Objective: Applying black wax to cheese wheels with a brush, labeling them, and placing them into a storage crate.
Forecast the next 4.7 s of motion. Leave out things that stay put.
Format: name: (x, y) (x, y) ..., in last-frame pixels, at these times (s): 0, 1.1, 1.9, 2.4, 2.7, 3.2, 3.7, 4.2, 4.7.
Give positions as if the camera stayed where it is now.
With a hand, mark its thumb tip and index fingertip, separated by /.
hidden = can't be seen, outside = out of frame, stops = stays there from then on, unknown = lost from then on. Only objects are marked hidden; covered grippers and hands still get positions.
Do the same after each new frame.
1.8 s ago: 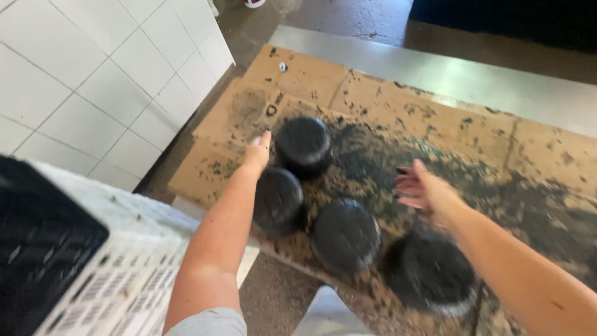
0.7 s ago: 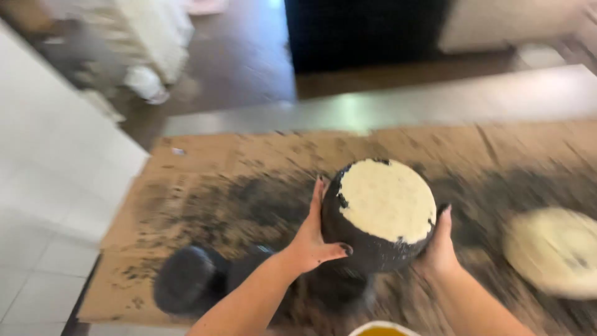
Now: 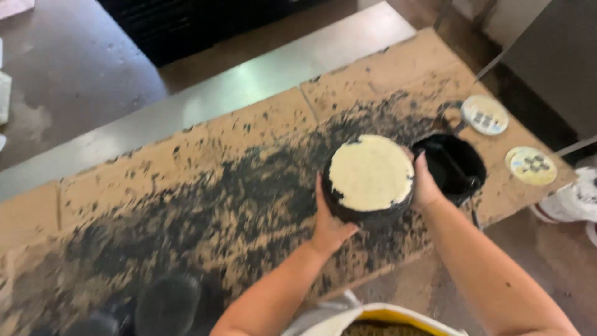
small wax roller with black handle: (465, 182) (476, 192) (470, 179) (453, 179) (436, 163) (471, 163) (427, 135) (423, 138) (418, 154)
left hand: (370, 236)/(326, 175) (365, 277)/(334, 267) (375, 293)/(339, 287) (376, 286)/(344, 276) (380, 288)/(345, 278) (385, 287)/(345, 277) (371, 282)/(342, 271) (340, 297)/(316, 286) (332, 290)/(311, 275)
right hand: (418, 143)/(394, 139) (499, 209)/(490, 201) (491, 185)/(482, 185) (468, 182)/(467, 184) (450, 167)/(449, 168) (488, 168)/(482, 171) (459, 141)/(442, 137) (462, 137)/(444, 136) (459, 157)/(442, 153)

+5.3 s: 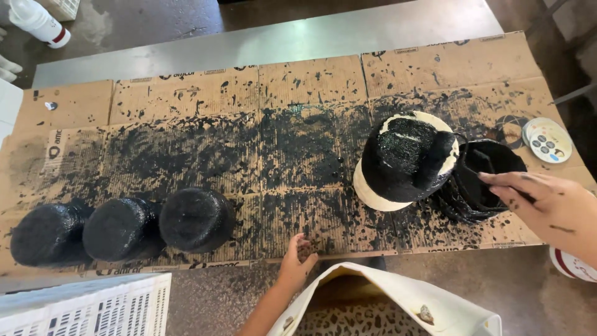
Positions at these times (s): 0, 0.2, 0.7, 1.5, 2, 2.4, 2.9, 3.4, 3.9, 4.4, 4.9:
small wax roller with black handle: (463, 164) (403, 146) (429, 118) (409, 97) (469, 101) (495, 111) (460, 124) (478, 128) (474, 159) (444, 177) (556, 190)
left hand: (316, 252)/(304, 235) (317, 252)/(308, 236) (314, 252)/(303, 236) (335, 234)/(317, 221) (341, 238)/(324, 224) (340, 241)/(324, 224) (335, 244)/(323, 228) (325, 246)/(315, 227) (318, 246)/(310, 228) (320, 250)/(310, 230) (315, 252)/(308, 232)
right hand: (500, 189)/(485, 178) (433, 166)/(420, 150) (461, 116)/(451, 121) (430, 94)/(416, 98) (484, 119)/(469, 111) (510, 127)/(493, 125) (471, 146)/(455, 133) (483, 151)/(474, 143) (476, 193)/(469, 174) (448, 213)/(446, 185) (545, 220)/(544, 203)

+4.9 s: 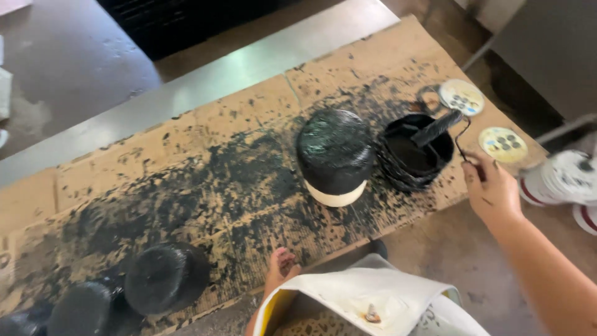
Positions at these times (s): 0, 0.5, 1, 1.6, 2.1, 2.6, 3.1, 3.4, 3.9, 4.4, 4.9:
small wax roller with black handle: (457, 139) (442, 170) stops
round printed cheese label: (462, 97) (462, 97) (462, 97) (456, 101) (457, 67) (336, 131) (334, 135) (335, 136) (337, 134) (338, 139) (337, 145)
left hand: (298, 266)/(286, 250) (316, 253)/(300, 241) (350, 244)/(322, 241) (350, 265)/(327, 260) (355, 257)/(329, 250) (339, 264)/(316, 259) (326, 260)/(308, 252) (313, 266)/(295, 258) (298, 271)/(282, 259) (306, 225)/(296, 210) (316, 187)/(307, 179)
right hand: (470, 166)/(466, 152) (453, 201)/(446, 190) (496, 136)/(504, 126) (457, 117)/(454, 113) (454, 64)/(449, 62) (363, 142)/(348, 140) (336, 140)/(321, 134) (338, 142)/(319, 132) (346, 144)/(332, 137) (380, 105)/(374, 98) (373, 130)/(360, 140)

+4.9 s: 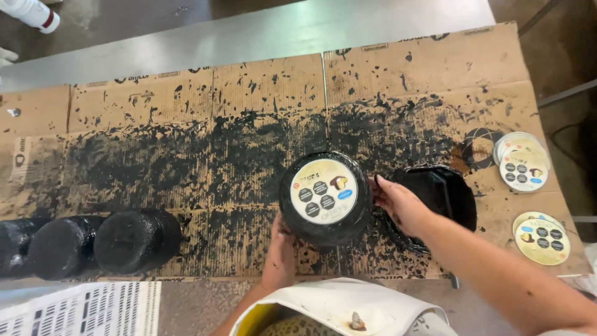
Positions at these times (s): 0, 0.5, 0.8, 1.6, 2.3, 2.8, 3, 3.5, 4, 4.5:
small wax roller with black handle: (448, 247) (448, 247) (448, 247) (424, 238) (463, 247) (384, 191) (385, 201) (382, 265) (381, 194) (391, 280)
left hand: (284, 230)/(285, 207) (261, 180)/(277, 176) (252, 211)/(264, 196) (238, 242)/(254, 229) (240, 241)/(257, 231) (240, 249)/(257, 235) (234, 250)/(253, 238) (225, 247)/(247, 236) stops
right hand: (379, 179)/(362, 182) (428, 228)/(426, 218) (454, 284)/(471, 271) (442, 259)/(440, 255) (472, 276)/(457, 264) (400, 219)/(398, 216) (401, 231)/(398, 228) (408, 302)/(400, 295) (394, 220)/(394, 218) (410, 318)/(401, 307)

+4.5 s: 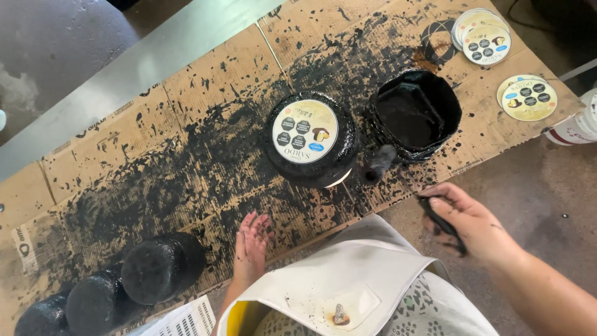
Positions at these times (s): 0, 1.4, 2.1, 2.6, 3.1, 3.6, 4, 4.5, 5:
black-waxed cheese wheel: (311, 139) (311, 139) (311, 139) (307, 143) (312, 139) (317, 137) (316, 137) (273, 197) outside
small wax roller with black handle: (403, 180) (380, 116) (458, 130) (442, 151) (442, 138) hidden hidden hidden hidden
round printed cheese label: (305, 132) (305, 132) (305, 132) (299, 136) (306, 132) (311, 129) (310, 130) (263, 197) outside
left hand: (239, 227)/(255, 212) (246, 227)/(261, 212) (251, 204)/(267, 190) (258, 186)/(269, 166) (256, 176)/(280, 159) (254, 187)/(272, 173) (257, 179)/(278, 163) (231, 252)/(229, 225) outside
right hand: (434, 206)/(422, 201) (399, 136)/(394, 132) (467, 154)/(465, 151) (450, 178)/(456, 168) (442, 162)/(441, 144) (371, 145)/(344, 111) (362, 153)/(340, 117) (329, 177)/(298, 148) outside

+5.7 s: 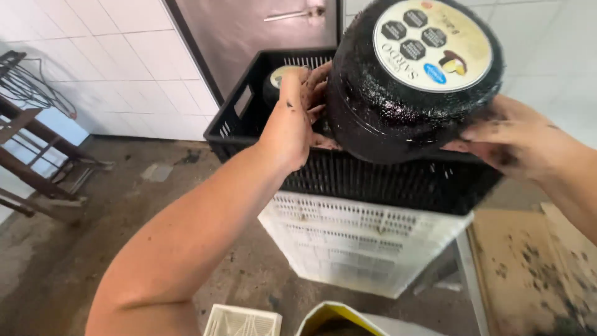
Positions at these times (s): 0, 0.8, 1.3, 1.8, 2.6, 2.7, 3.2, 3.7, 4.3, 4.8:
black-waxed cheese wheel: (413, 79) (369, 90) (365, 106) (356, 97) (348, 107) (348, 107) (348, 107) hidden hidden hidden
round printed cheese label: (432, 45) (371, 75) (364, 98) (355, 90) (351, 92) (351, 92) (351, 92) hidden hidden hidden
left hand: (300, 76)/(336, 67) (332, 94)/(344, 98) (332, 104)/(339, 114) (337, 81)/(323, 114) (328, 209)/(335, 184) (325, 256)/(337, 229) outside outside outside outside
right hand: (463, 150)/(454, 135) (389, 121)/(392, 99) (382, 138)/(394, 114) (375, 140)/(385, 114) (451, 147)/(453, 116) (515, 255)/(518, 213) outside unknown

